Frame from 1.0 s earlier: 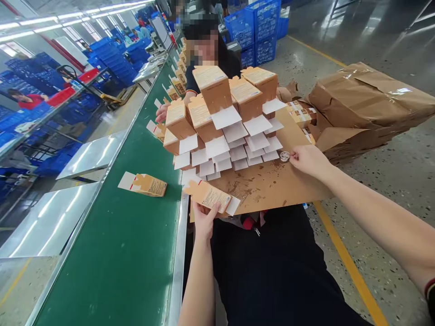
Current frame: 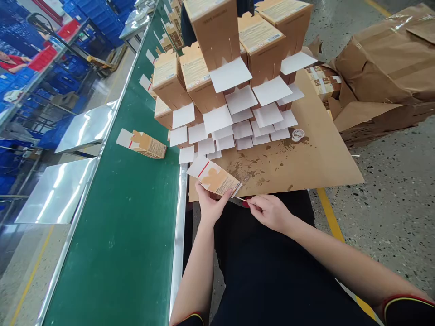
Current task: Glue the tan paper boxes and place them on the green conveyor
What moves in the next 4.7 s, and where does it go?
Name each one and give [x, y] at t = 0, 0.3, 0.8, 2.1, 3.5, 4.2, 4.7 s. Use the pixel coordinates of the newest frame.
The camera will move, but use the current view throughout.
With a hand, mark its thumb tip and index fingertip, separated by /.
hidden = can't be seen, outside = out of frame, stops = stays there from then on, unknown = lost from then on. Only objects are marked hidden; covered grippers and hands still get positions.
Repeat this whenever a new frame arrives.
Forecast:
thin glue swab: [242, 200] [256, 200] [261, 204] [269, 192] [239, 186] [264, 194] [284, 184]
tan paper box: [217, 178] [222, 183] [195, 188] [146, 113] stops
tan paper box: hidden hidden hidden [174, 113] [207, 177] [219, 182] [153, 195]
left hand: [230, 189]/[209, 180] [235, 192]/[211, 184] [211, 191]/[183, 187] [168, 95]/[164, 104] [219, 184]/[199, 178] [234, 188]/[212, 180] [180, 194]/[146, 194]
right hand: [250, 202]/[250, 211] [262, 204]/[264, 212] [265, 206]/[268, 212] [277, 194]/[277, 200] [243, 188]/[245, 196] [266, 199]/[272, 205] [293, 183]/[293, 190]

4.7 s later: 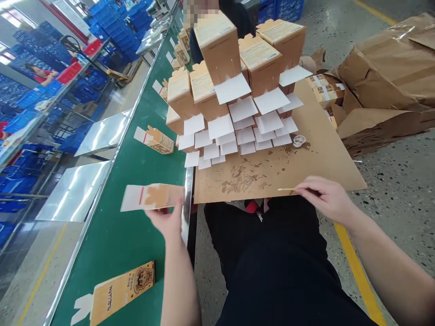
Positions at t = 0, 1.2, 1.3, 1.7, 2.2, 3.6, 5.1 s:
thin glue swab: [287, 189] [313, 136] [319, 135] [313, 162] [250, 190] [279, 181] [283, 173]
tan paper box: [160, 197] [169, 88] stops
tan paper box: [175, 120] [181, 118] [180, 118] [147, 163] [211, 178] [156, 215] [159, 153]
tan paper box: hidden hidden hidden [186, 136] [186, 136] [186, 136] [178, 147]
left hand: [186, 196]/[155, 195] [175, 107]/[173, 115] [180, 110]/[179, 119] [172, 167]/[167, 159] [225, 184]/[209, 178] [187, 207]/[156, 213] [169, 153]/[170, 149]
right hand: [296, 188]/[296, 195] [323, 136]/[320, 141] [330, 137]/[326, 142] [324, 166]/[317, 169] [255, 191]/[248, 195] [287, 184]/[284, 188] [290, 177]/[288, 179]

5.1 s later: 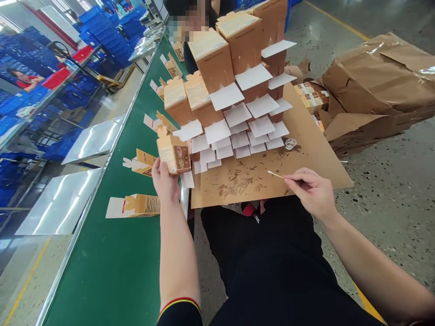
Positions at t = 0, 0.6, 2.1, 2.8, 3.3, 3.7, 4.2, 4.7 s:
thin glue swab: [277, 175] [276, 174] [270, 187] [286, 174] [296, 178] [291, 180] [300, 143] [299, 142]
tan paper box: [174, 152] [205, 188] [228, 182] [133, 200] stops
tan paper box: hidden [191, 149] [191, 149] [191, 149] [191, 144] [183, 147] [173, 180] [211, 177]
left hand: [164, 159]/[165, 155] [209, 202]/[205, 185] [242, 195]/[220, 186] [134, 220]/[97, 236] [195, 145]/[190, 147] [189, 149]/[183, 152] [182, 187]/[175, 176] [223, 184]/[204, 178]
right hand: [284, 178]/[282, 180] [281, 178]/[280, 179] [279, 189]/[274, 193] [293, 176]/[291, 180] [305, 181]/[302, 185] [301, 180]/[302, 190] [302, 140]/[316, 153] [293, 140]/[310, 151]

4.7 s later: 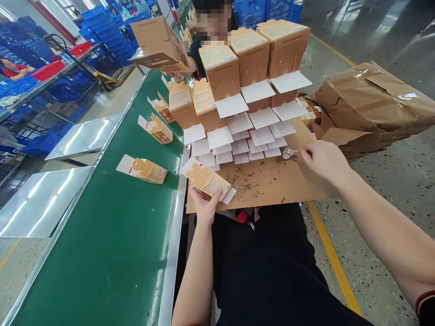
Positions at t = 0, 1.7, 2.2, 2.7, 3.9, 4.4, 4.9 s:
thin glue swab: [295, 151] [272, 188] [269, 186] [299, 180] [241, 197] [239, 207] [265, 202]
tan paper box: [209, 181] [158, 204] [140, 207] [156, 167] stops
tan paper box: hidden [180, 103] [180, 103] [180, 103] [204, 185] [209, 185] [222, 193]
left hand: [221, 188]/[201, 182] [178, 202]/[152, 201] [159, 207]/[134, 208] [126, 189]/[103, 186] [215, 191]/[204, 183] [222, 195]/[202, 188] [233, 204]/[218, 192]
right hand: [290, 149]/[305, 161] [278, 189]/[282, 202] [275, 184]/[279, 196] [307, 182]/[309, 192] [243, 198]/[248, 210] [242, 206]/[246, 216] [273, 203]/[277, 216]

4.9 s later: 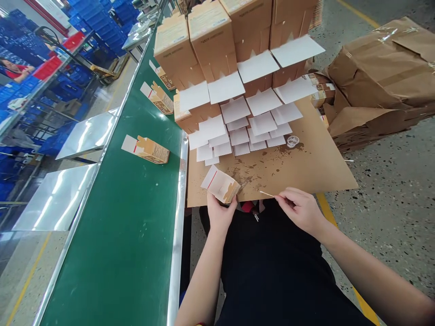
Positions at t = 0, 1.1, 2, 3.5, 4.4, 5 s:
thin glue swab: [268, 194] [284, 177] [257, 191] [274, 189] [277, 186] [299, 141]
tan paper box: [223, 186] [149, 108] stops
tan paper box: [186, 114] [186, 114] [201, 172] [148, 197] [141, 146] [141, 146]
tan paper box: hidden hidden [195, 126] [195, 126] [192, 153] [189, 175]
right hand: [276, 195]/[281, 207] [293, 180]/[298, 190] [264, 191]/[270, 203] [280, 189]/[287, 200] [286, 189]/[289, 198] [302, 140]/[315, 150]

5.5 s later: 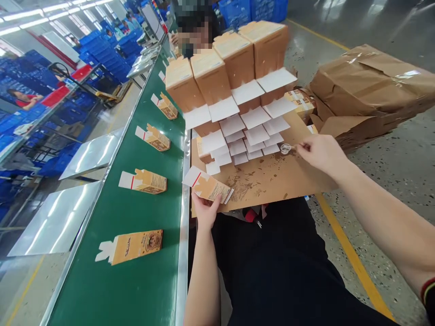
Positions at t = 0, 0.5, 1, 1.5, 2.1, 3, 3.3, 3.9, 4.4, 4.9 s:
thin glue swab: [292, 148] [237, 192] [255, 200] [265, 196] [279, 184] [288, 191] [237, 195] [243, 200] [255, 196] [273, 182]
tan paper box: [211, 188] [210, 186] [216, 187] [170, 218] [141, 215] stops
tan paper box: [203, 149] [203, 149] [203, 149] [203, 149] [203, 149] [192, 179] [203, 182] [214, 187] [201, 194] [141, 231]
left hand: [220, 194]/[202, 185] [218, 191]/[201, 184] [227, 196]/[205, 190] [189, 213]/[160, 220] [125, 254]/[87, 271] [198, 182]/[194, 178] [212, 188]/[201, 183] [227, 195]/[205, 189] [214, 198]/[188, 196] [138, 241]/[98, 266]
right hand: [287, 147]/[301, 158] [238, 194]/[243, 202] [261, 201]/[270, 213] [271, 197]/[278, 207] [282, 185]/[289, 194] [295, 192]/[299, 203] [242, 195]/[250, 205] [249, 201]/[257, 211] [260, 195]/[269, 207] [279, 182]/[285, 193]

